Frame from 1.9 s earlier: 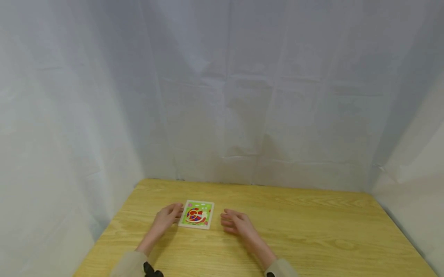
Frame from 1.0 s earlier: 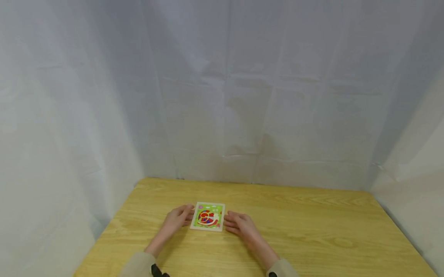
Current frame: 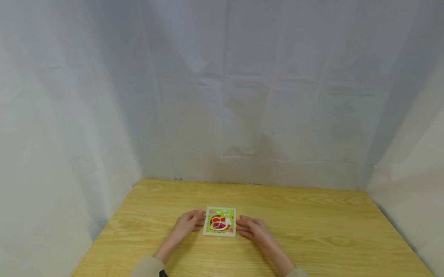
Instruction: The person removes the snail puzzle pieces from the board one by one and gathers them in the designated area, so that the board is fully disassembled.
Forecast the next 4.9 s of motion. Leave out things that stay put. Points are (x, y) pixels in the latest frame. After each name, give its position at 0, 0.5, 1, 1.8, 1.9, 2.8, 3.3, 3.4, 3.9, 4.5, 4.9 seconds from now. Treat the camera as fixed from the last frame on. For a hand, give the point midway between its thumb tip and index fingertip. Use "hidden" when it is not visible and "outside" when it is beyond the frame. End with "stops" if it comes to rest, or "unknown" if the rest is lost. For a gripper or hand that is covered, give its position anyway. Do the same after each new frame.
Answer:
wooden snail puzzle board: (220, 222) (223, 223) (227, 223) (234, 226) (235, 227) (245, 228) (250, 230) (251, 230) (251, 232) stops
green and white corner puzzle piece: (229, 213) (232, 214) (236, 215) (243, 218) (244, 218) (254, 220) (259, 221) (259, 221) (259, 223) stops
green edge puzzle piece with red tab: (221, 213) (224, 214) (228, 215) (234, 218) (235, 218) (245, 220) (250, 221) (250, 221) (251, 223) stops
green corner puzzle piece with pink spot: (212, 212) (215, 214) (219, 215) (225, 217) (226, 217) (236, 219) (241, 220) (241, 220) (241, 222) stops
left hand: (198, 209) (202, 210) (205, 211) (210, 213) (212, 214) (221, 215) (226, 216) (226, 216) (226, 219) stops
right hand: (236, 216) (240, 217) (243, 217) (250, 220) (252, 220) (261, 222) (267, 223) (267, 224) (267, 226) stops

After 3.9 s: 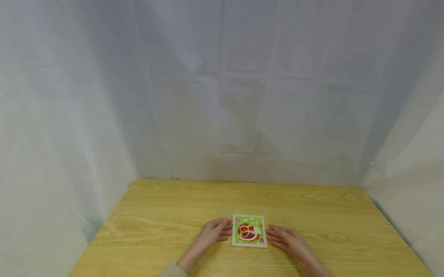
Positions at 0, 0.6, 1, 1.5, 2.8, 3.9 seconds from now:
left hand: (223, 217) (224, 219) (224, 220) (223, 220) (221, 215) (243, 202)
right hand: (265, 224) (265, 225) (265, 227) (265, 227) (259, 226) (253, 248)

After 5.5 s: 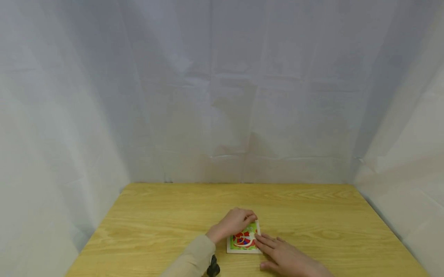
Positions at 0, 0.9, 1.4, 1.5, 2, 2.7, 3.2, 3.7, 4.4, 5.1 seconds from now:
left hand: (251, 216) (250, 215) (252, 216) (253, 217) (249, 217) (246, 218) (242, 221) (244, 221) (249, 218) (240, 215)

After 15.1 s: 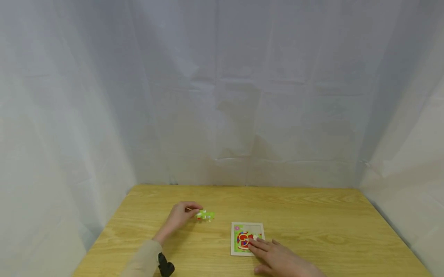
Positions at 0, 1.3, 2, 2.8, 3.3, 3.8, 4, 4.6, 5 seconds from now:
left hand: (196, 207) (190, 206) (212, 204) (236, 221) (237, 225) (237, 223) (236, 220) (234, 221) (225, 216)
right hand: (244, 254) (244, 251) (240, 248) (236, 251) stops

